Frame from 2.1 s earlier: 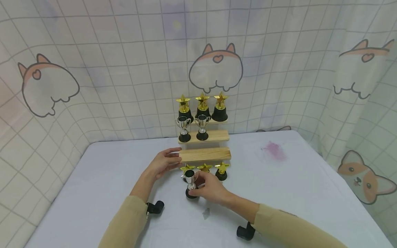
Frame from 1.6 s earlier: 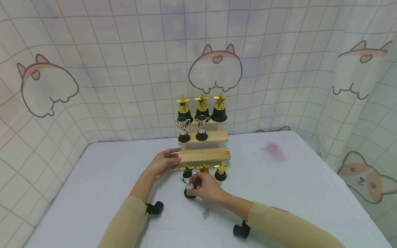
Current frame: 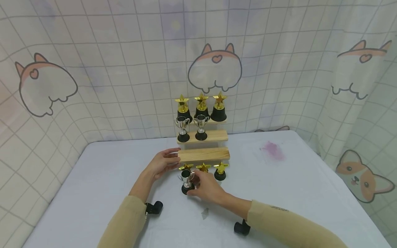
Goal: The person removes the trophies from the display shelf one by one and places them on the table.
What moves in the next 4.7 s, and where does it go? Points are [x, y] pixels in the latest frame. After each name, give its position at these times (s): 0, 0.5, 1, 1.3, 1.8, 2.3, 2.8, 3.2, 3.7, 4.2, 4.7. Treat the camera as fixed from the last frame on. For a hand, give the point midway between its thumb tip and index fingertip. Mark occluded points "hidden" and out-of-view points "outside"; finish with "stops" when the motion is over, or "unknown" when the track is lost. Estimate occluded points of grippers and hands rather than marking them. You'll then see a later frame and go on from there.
right hand: [188, 185] [195, 184] [203, 179] [205, 170] [208, 153] [209, 141] [206, 133] [202, 130] [200, 131] [199, 132] [201, 135]

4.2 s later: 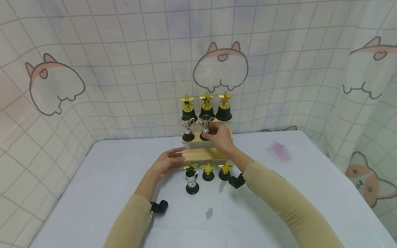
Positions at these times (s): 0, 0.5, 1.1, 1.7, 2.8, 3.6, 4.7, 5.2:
silver cup trophy: [205, 127] [208, 130] [213, 137] [215, 148] [212, 170] [211, 176] [210, 181] [210, 180]
right hand: [204, 132] [206, 134] [210, 141] [212, 151] [209, 173] [209, 178] [208, 183] [209, 182]

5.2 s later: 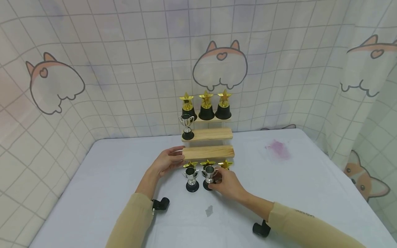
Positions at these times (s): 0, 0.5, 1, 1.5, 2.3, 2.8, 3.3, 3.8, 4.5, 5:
right hand: [209, 179] [212, 178] [219, 176] [222, 164] [210, 145] [202, 138] [197, 130] [190, 130] [186, 131] [186, 131]

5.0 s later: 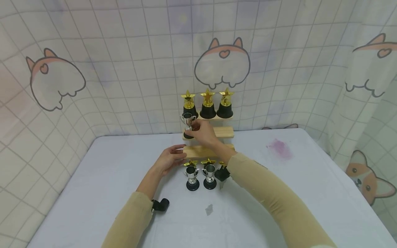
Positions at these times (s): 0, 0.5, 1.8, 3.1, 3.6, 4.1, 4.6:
silver cup trophy: [189, 125] [191, 126] [210, 137] [232, 165] [231, 175] [230, 176] [228, 178]
right hand: [187, 129] [190, 129] [208, 140] [229, 167] [229, 177] [227, 178] [226, 179]

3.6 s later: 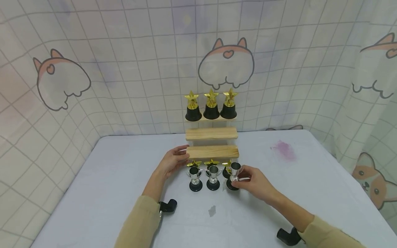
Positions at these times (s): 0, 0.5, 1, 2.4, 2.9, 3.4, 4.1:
right hand: [232, 179] [230, 179] [229, 180] [239, 168] [241, 144] [238, 128] [236, 110]

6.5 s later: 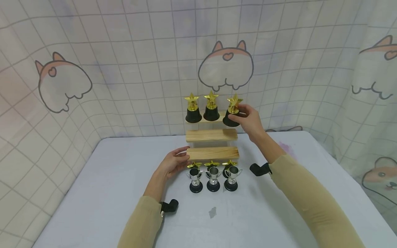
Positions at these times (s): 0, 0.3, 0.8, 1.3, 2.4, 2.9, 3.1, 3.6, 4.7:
large gold star trophy: [233, 112] [232, 117] [232, 128] [228, 138] [216, 163] [210, 180] [207, 185] [204, 198] [202, 202]
right hand: [231, 111] [231, 116] [230, 127] [226, 137] [214, 159] [206, 176] [205, 181] [201, 190] [200, 196]

